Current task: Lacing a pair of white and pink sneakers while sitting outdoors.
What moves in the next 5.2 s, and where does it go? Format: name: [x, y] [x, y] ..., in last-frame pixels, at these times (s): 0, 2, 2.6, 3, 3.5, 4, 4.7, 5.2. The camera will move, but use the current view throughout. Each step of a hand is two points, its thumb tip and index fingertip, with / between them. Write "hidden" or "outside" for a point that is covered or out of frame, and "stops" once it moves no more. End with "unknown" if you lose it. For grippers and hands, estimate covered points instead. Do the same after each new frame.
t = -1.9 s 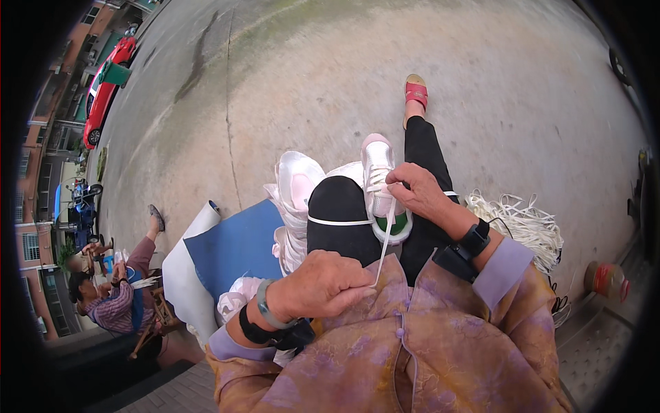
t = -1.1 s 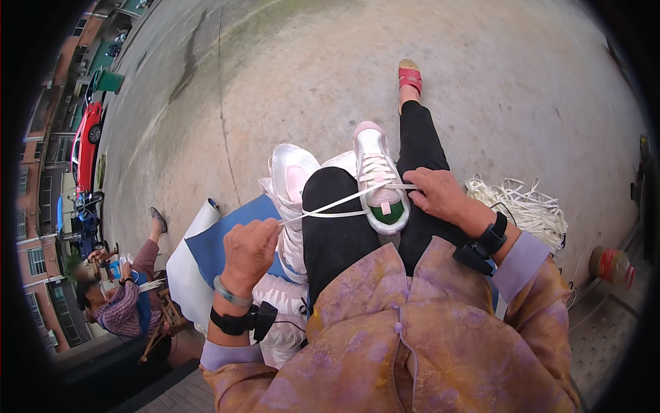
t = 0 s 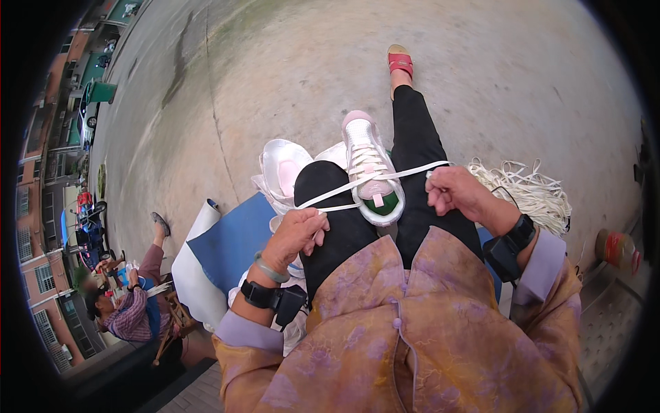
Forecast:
white and pink sneaker: [371, 170] [373, 170] [373, 170] [373, 168] [373, 166] [374, 166] [367, 160] [369, 157]
white shoelace: [371, 177] [374, 173] [374, 173] [374, 173] [375, 169] [375, 169] [369, 161] [370, 158]
left hand: [324, 215]/[324, 229] [341, 181]/[344, 179] [339, 180]/[342, 181] [341, 180]/[343, 180] [347, 177]/[348, 172] [351, 177]/[350, 170] [365, 193]/[356, 178] [361, 191]/[358, 185]
right hand: [434, 178]/[433, 190] [402, 168]/[407, 171] [405, 167]/[411, 168] [402, 168]/[408, 168] [395, 183]/[404, 176] [401, 181]/[407, 175] [378, 190]/[380, 187] [365, 188]/[368, 185]

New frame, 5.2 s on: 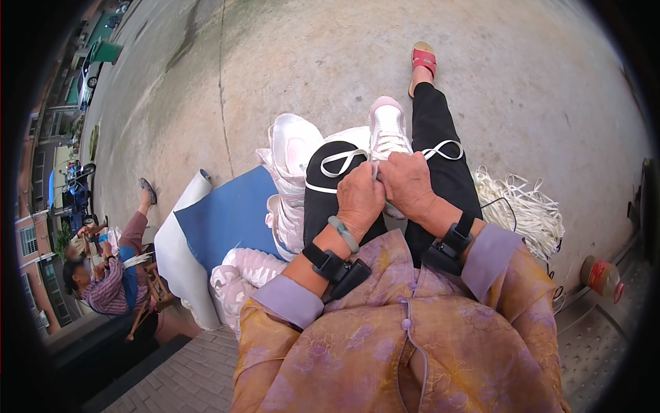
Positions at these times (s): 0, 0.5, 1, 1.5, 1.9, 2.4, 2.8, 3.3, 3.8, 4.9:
white shoelace: [390, 148] [391, 157] [398, 153] [395, 155] [395, 155] [392, 168] stops
left hand: [375, 180]/[373, 173] [374, 181]/[372, 169] [403, 174]/[403, 170] [402, 176]/[409, 171] [400, 173]/[402, 178] [365, 192]/[363, 191] [342, 177]/[342, 170] [362, 158]/[361, 150] [369, 164]/[361, 174] [371, 154]/[362, 158]
right hand: [381, 178]/[384, 175] [464, 204]/[467, 204] [428, 163]/[427, 152] [418, 165]/[421, 165] [417, 180]/[416, 167] [416, 184]/[416, 162] [429, 162]/[428, 140] [418, 150]/[417, 149] [414, 164]/[416, 163] [415, 154]/[418, 151]

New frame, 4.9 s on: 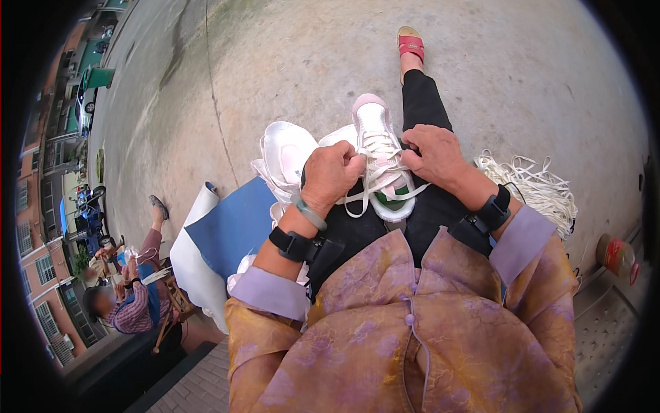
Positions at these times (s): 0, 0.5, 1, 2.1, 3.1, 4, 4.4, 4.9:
left hand: [360, 157]/[351, 162] [362, 159]/[355, 163] [349, 153]/[345, 160] [333, 169]/[334, 165] [301, 184]/[304, 184] stops
right hand: [406, 152]/[409, 148] [402, 156]/[409, 159] [405, 150]/[412, 151] [406, 168]/[406, 161] [403, 163]/[408, 161] [390, 171]/[398, 160] [402, 167]/[410, 161] [414, 159]/[418, 159]

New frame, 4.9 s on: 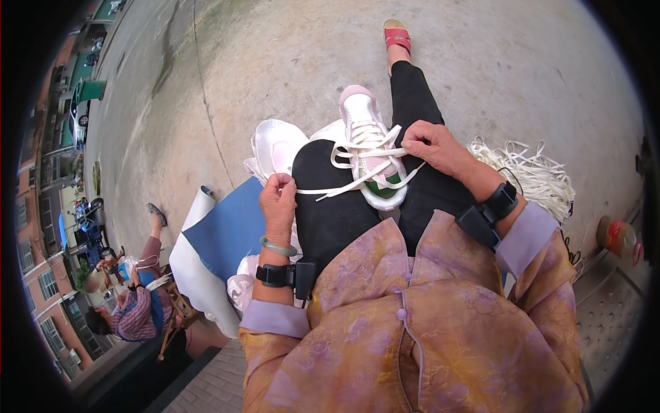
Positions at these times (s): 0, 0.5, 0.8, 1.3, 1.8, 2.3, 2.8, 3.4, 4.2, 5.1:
white shoelace: [368, 158] [374, 156] [374, 154] [375, 156] [315, 214] [303, 205] [347, 229] [326, 224] [301, 217] [301, 217]
white and pink sneaker upper: [278, 148] [283, 149] [287, 148] [241, 172] [264, 184] [312, 175] [368, 178] [360, 190] [373, 158] [369, 149]
left hand: [293, 182]/[294, 182] [273, 175]/[268, 169] [272, 159]/[265, 149] [229, 190]/[228, 196] [274, 234]/[263, 250] [294, 206]/[290, 194] [348, 241]/[338, 243] [335, 229]/[332, 235] [355, 196]/[346, 200] [362, 190]/[350, 197]
right hand: [406, 148]/[410, 148] [420, 140]/[421, 145] [420, 138]/[422, 144] [423, 134]/[425, 143] [321, 266]/[305, 241] [336, 219]/[321, 181] [426, 214]/[392, 160] [409, 233]/[395, 201] [411, 185]/[412, 157] [401, 185]/[397, 158]

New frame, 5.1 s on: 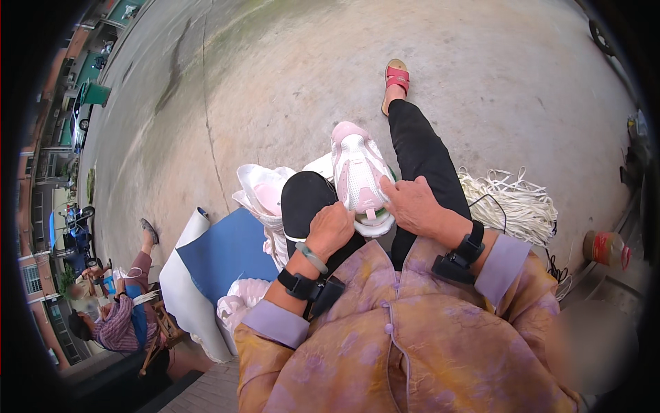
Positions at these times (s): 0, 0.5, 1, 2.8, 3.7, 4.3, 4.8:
white shoelace: hidden hidden hidden [439, 184] [391, 170] [405, 168] [381, 177]
left hand: [354, 212]/[342, 218] [349, 206]/[338, 190] [341, 205]/[335, 188] [384, 223]/[392, 227] [351, 201]/[351, 206] [355, 195]/[353, 195] [368, 185]/[369, 180]
right hand: [389, 206]/[385, 182] [387, 204]/[388, 183] [472, 153]/[469, 153] [494, 152]/[489, 144] [430, 148]/[429, 155] [457, 143]/[459, 141] [383, 181]/[377, 172]

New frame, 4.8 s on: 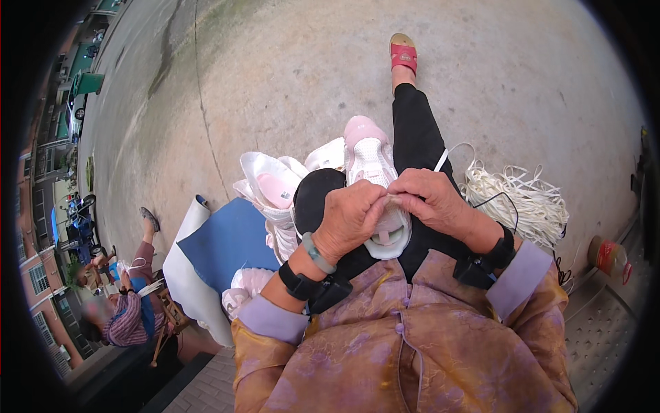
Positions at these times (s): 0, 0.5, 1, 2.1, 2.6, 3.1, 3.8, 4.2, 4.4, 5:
white and pink sneaker upper: [371, 167] [377, 182] [377, 182] [377, 183] stops
white shoelace: [397, 193] [383, 173] [382, 172] [381, 170] [380, 171] [376, 172] [380, 174] [378, 173] stops
left hand: [381, 200]/[382, 195] [371, 178]/[366, 170] [372, 175]/[366, 170] [373, 173]/[365, 167] [367, 180]/[360, 170] [361, 181]/[358, 171] [363, 179]/[362, 171] stops
right hand: [399, 199]/[393, 188] [394, 177]/[391, 170] [396, 171]/[396, 167] [394, 170]/[393, 167] [390, 170]/[392, 168] [387, 169]/[391, 167] [390, 175]/[394, 172] [389, 174]/[391, 170] [382, 174]/[384, 170] [381, 172]/[381, 170]

